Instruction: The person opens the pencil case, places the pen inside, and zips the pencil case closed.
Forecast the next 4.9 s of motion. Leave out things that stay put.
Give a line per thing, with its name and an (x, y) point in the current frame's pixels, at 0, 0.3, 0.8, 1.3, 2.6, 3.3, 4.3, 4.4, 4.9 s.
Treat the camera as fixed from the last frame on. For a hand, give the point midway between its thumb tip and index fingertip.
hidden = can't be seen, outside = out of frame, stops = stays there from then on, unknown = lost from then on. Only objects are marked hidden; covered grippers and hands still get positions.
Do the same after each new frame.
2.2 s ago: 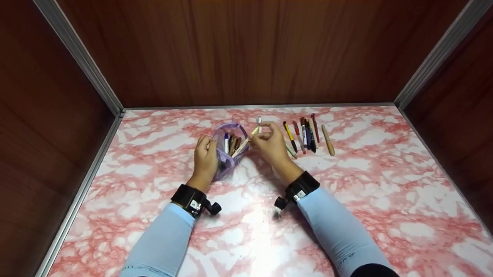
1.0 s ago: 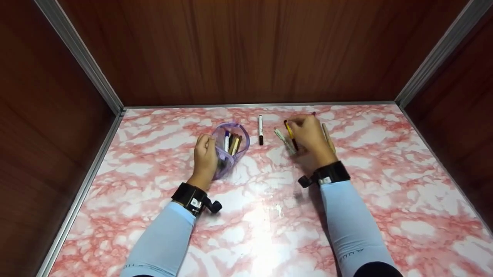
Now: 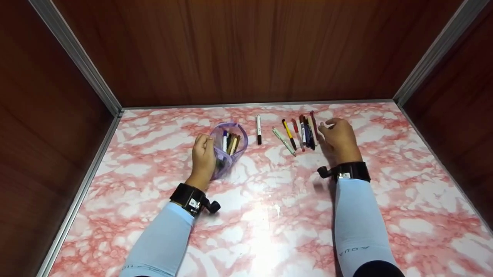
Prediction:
tan and beige pen: (324, 132) (323, 131) (322, 131) (323, 127) (273, 127) (254, 132) (237, 149) stops
right hand: (326, 123) (325, 126) (327, 130) (331, 111) (281, 111) (267, 120) (246, 139) (247, 140) (248, 144)

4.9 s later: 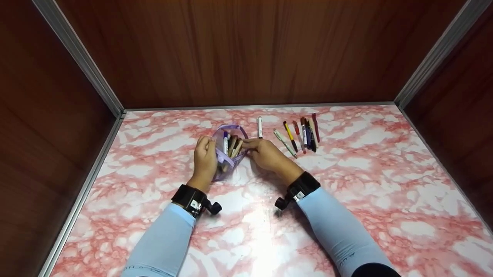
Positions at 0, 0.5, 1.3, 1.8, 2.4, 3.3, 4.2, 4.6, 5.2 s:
magenta pen: (317, 127) (317, 127) (315, 120) (316, 124) (318, 125) (323, 135) (316, 124) (295, 120) (257, 133)
right hand: (249, 146) (277, 129) (319, 124) (318, 128) (322, 132) (327, 134) (326, 111) (306, 109) (270, 122)

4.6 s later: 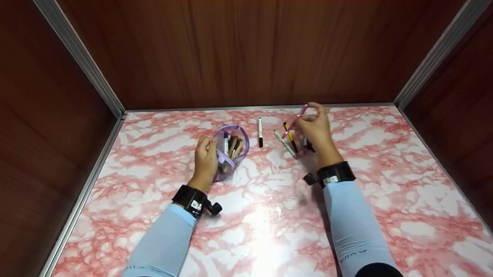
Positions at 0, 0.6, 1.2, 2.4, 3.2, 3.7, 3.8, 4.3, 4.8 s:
magenta pen: (295, 121) (257, 134) (233, 148) (226, 145) stops
ivory pen: (313, 130) (313, 130) (313, 130) (313, 127) (313, 129) (314, 130) (315, 130) (312, 123) (287, 120)
right hand: (306, 110) (271, 123) (246, 144) (314, 124) (317, 129) (316, 138) (317, 135) (320, 111) (297, 107)

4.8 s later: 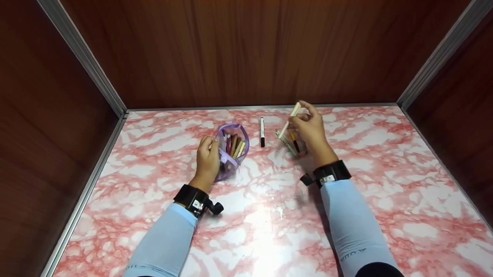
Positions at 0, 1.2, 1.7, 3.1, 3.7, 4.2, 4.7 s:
ivory pen: (289, 120) (232, 146) stops
black pen: (315, 142) (315, 142) (315, 142) (319, 141) (319, 141) (308, 124) (278, 124)
right hand: (299, 107) (241, 141) (264, 128) (321, 131) (323, 125) (317, 110) (291, 112)

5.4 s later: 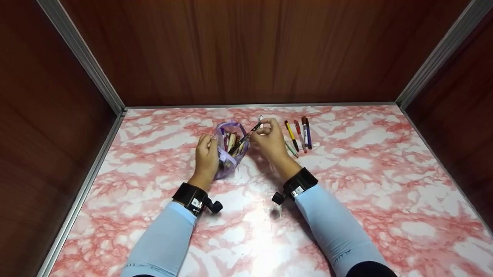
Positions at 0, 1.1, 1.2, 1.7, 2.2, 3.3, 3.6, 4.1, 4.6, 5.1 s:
black pen: (246, 138) (228, 143) (228, 143) (228, 143) (228, 143) hidden hidden hidden hidden hidden
blue pen with dark cap: (309, 133) (309, 133) (309, 133) (308, 132) (309, 132) (313, 130) (315, 131) (314, 126) (293, 117) (256, 131)
right hand: (259, 127) (276, 126) (284, 123) (310, 123) (312, 128) (316, 129) (320, 125) (321, 113) (304, 107) (269, 120)

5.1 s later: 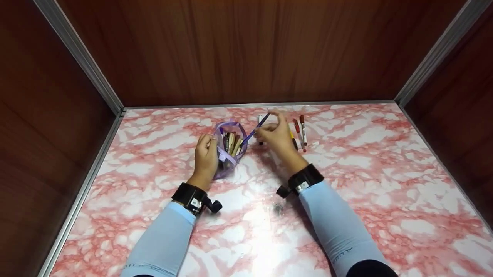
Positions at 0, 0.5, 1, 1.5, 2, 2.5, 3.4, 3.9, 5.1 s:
blue pen with dark cap: (255, 130) (240, 142) (233, 145) (231, 145) (231, 145) (231, 145) (231, 145) (231, 145) hidden
white marker with brown cap: (303, 131) (303, 131) (303, 131) (303, 131) (304, 126) (307, 130) (311, 137) (296, 127) (233, 145)
right hand: (267, 119) (249, 132) (243, 143) (280, 125) (303, 124) (308, 131) (313, 125) (302, 113) (242, 140)

